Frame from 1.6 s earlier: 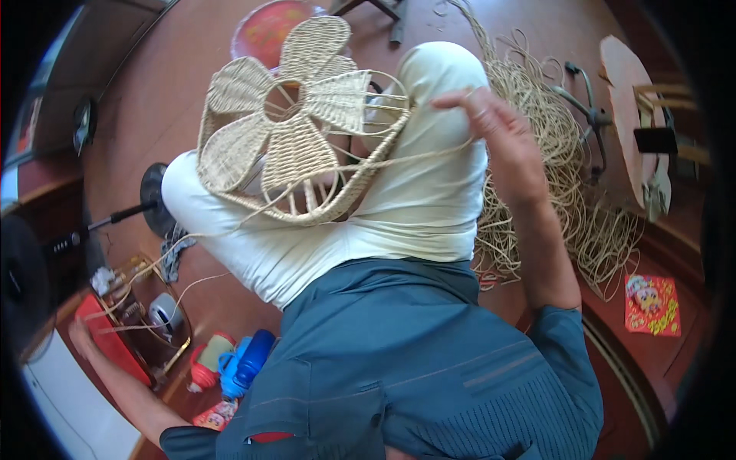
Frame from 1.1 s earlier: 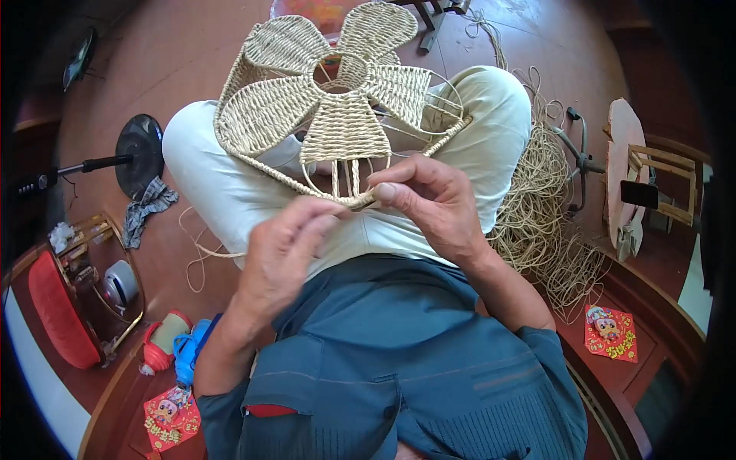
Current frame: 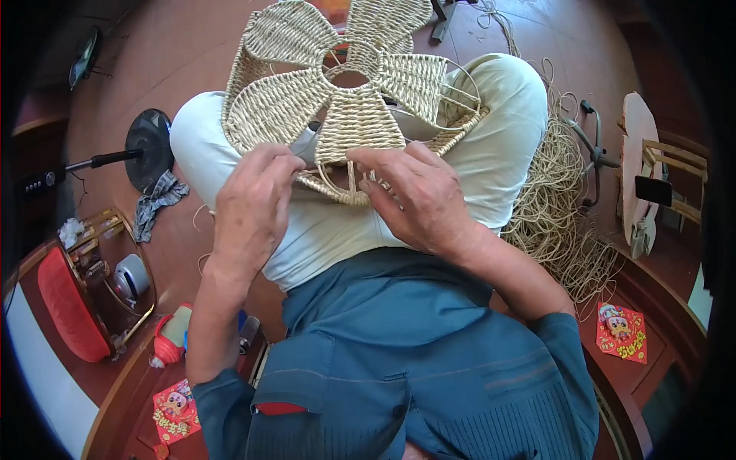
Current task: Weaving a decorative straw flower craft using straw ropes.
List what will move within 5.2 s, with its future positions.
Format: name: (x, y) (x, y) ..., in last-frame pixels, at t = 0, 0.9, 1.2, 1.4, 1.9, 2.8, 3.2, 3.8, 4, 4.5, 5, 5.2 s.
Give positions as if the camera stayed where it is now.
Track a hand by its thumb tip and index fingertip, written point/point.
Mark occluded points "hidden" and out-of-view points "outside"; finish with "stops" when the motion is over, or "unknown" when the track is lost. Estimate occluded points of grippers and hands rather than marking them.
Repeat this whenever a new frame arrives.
long straw rope strand: (325, 179) (326, 181) (327, 180) (327, 179) (338, 180) (270, 203) (269, 206) (254, 215) (256, 213) (255, 219) stops
left hand: (285, 170)/(293, 158) (312, 175)/(323, 183) (314, 176)/(322, 179) (314, 175)/(320, 151) (310, 168)/(315, 144) (379, 181)/(383, 170) (381, 196)/(382, 177) (363, 188)/(375, 170) (364, 172)/(379, 154) (359, 178)/(365, 146) (359, 181)/(369, 119) (360, 181)/(377, 123)
right hand: (370, 185)/(356, 160) (364, 185)/(341, 121) (365, 188)/(341, 124) (365, 182)/(344, 121) (388, 189)/(369, 157) (414, 170)/(411, 113) (402, 174)/(396, 119) (410, 188)/(410, 159) (394, 197)/(391, 183) (395, 178)/(406, 177) (383, 174)/(391, 170) (386, 172)/(394, 173)

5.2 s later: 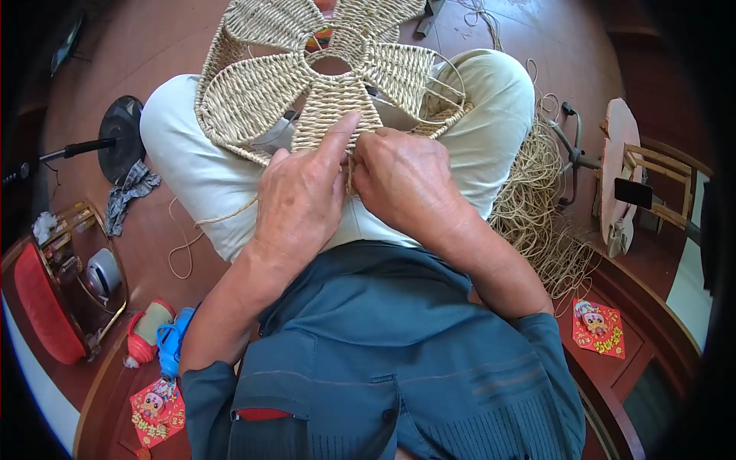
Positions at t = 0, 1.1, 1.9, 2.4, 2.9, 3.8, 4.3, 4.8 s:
long straw rope strand: (230, 214) (343, 156) (212, 226) (208, 226) (211, 226) (212, 227) (309, 165) (312, 159)
left hand: (337, 173)/(358, 113) (315, 198)/(336, 157) (317, 158)/(318, 107) (310, 167)/(314, 114) (313, 177)/(323, 109) (311, 182)/(334, 129) (303, 203)/(320, 153) (320, 198)/(317, 180)
right hand: (364, 164)/(373, 165) (371, 185)/(366, 173) (341, 179)/(353, 178) (337, 176)/(348, 180) (343, 177)/(347, 180) (345, 184)/(345, 184) (341, 204)/(344, 195) (338, 200)/(350, 193)

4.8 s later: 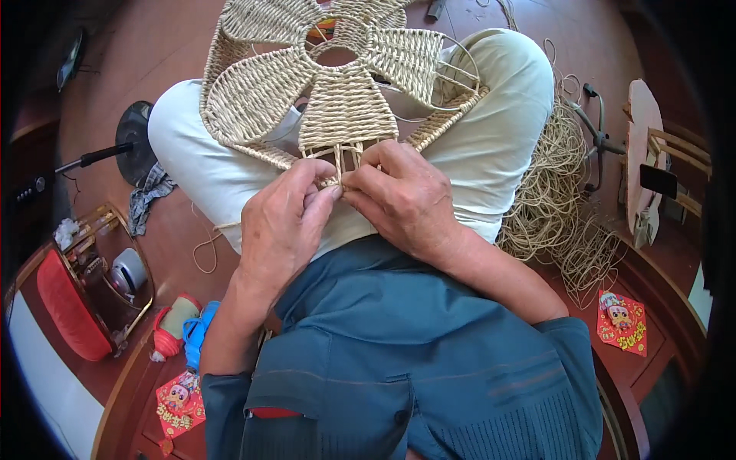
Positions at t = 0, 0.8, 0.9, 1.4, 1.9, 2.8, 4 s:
woven straw flower basket: (337, 78) (338, 77) (337, 77) (337, 77) (340, 89) (345, 98) (345, 94)
long straw rope strand: (322, 153) (293, 165) (290, 168) (287, 180) (331, 195) (348, 204) (371, 200)
left hand: (333, 193)/(329, 175) (290, 187)/(281, 168) (285, 191)/(279, 176) (265, 192)/(272, 202) (288, 162)/(300, 192) (318, 167)/(323, 197) (341, 138)/(347, 170)
right hand: (351, 194)/(363, 187) (359, 191)/(361, 166) (358, 189)/(367, 154) (359, 197)/(362, 157) (361, 212)/(372, 188) (366, 215)/(378, 202) (346, 209)/(360, 184)

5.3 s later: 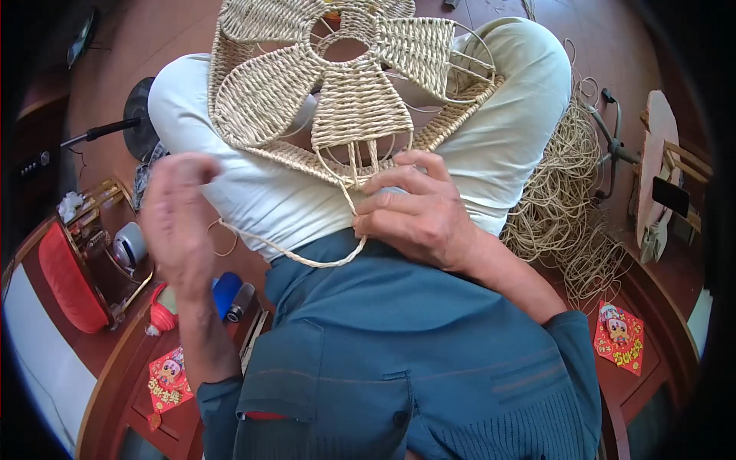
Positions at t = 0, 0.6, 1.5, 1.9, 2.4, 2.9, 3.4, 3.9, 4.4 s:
long straw rope strand: (311, 262) (331, 262) (304, 159) (291, 161) (293, 167) (447, 148) (496, 180) (448, 172) (494, 182)
left hand: (193, 161)/(208, 158) (346, 181)/(336, 176) (345, 191)/(361, 167) (359, 195)/(368, 167) (368, 198)/(366, 172) (393, 185)/(401, 162) (402, 176)/(404, 169) (401, 175)/(402, 168) (407, 169)/(403, 165)
right hand: (368, 232)/(368, 225) (370, 232)/(371, 225) (387, 155)/(402, 154) (389, 149)/(385, 132) (395, 160)/(374, 94) (498, 149)/(494, 129) (682, 220)/(683, 213) (509, 155)/(504, 148) (686, 256)/(688, 253)

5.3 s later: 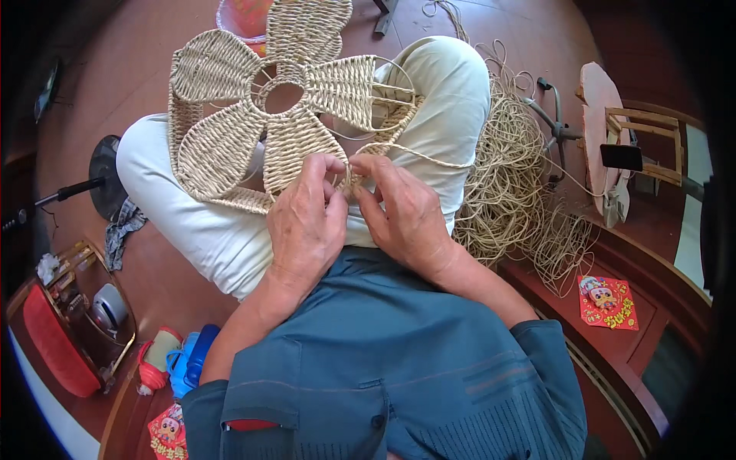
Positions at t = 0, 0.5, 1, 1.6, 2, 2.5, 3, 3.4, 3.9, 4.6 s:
woven straw flower basket: (285, 115) (283, 96) (288, 96) (289, 115) (287, 115) (286, 111) (285, 111) (288, 110) (286, 109) (279, 110)
long straw rope strand: (425, 158) (417, 165) (417, 163) (414, 152) (311, 185) (210, 249) (297, 235) (239, 252) (325, 178) (352, 152)
left hand: (334, 194)/(335, 168) (325, 188)/(318, 146) (319, 175)/(300, 125) (307, 202)/(304, 188) (220, 224)/(226, 193) (37, 316)/(43, 313) (241, 238)/(240, 229) (23, 272)/(27, 268) (301, 182)/(305, 161) (368, 117)/(358, 109)
right hand: (365, 187)/(360, 153) (332, 190)/(336, 140) (320, 191)/(331, 122) (354, 203)/(355, 164) (326, 209)/(329, 192) (347, 196)/(356, 195) (348, 195)/(360, 189) (345, 195)/(361, 175) (345, 194)/(362, 178) (343, 194)/(354, 176)

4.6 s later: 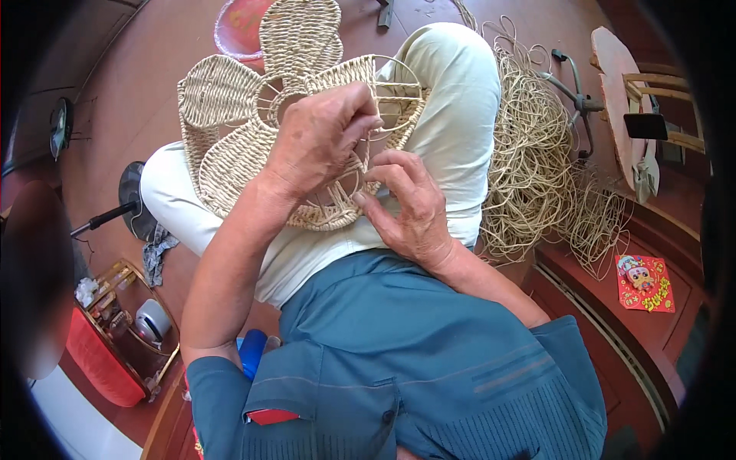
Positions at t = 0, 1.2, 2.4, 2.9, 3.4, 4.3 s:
long straw rope strand: (366, 155) (341, 143) (274, 239) (269, 235) (248, 208) (325, 198)
left hand: (376, 119)/(364, 112) (311, 162)/(309, 139) (345, 192)/(341, 139) (348, 203)/(348, 135) (331, 226)/(341, 206) (306, 190)/(314, 176)
right hand: (363, 198)/(371, 179) (365, 204)/(375, 188) (367, 197)/(382, 189) (365, 194)/(380, 201) (373, 194)/(373, 199) (354, 233)/(332, 208)

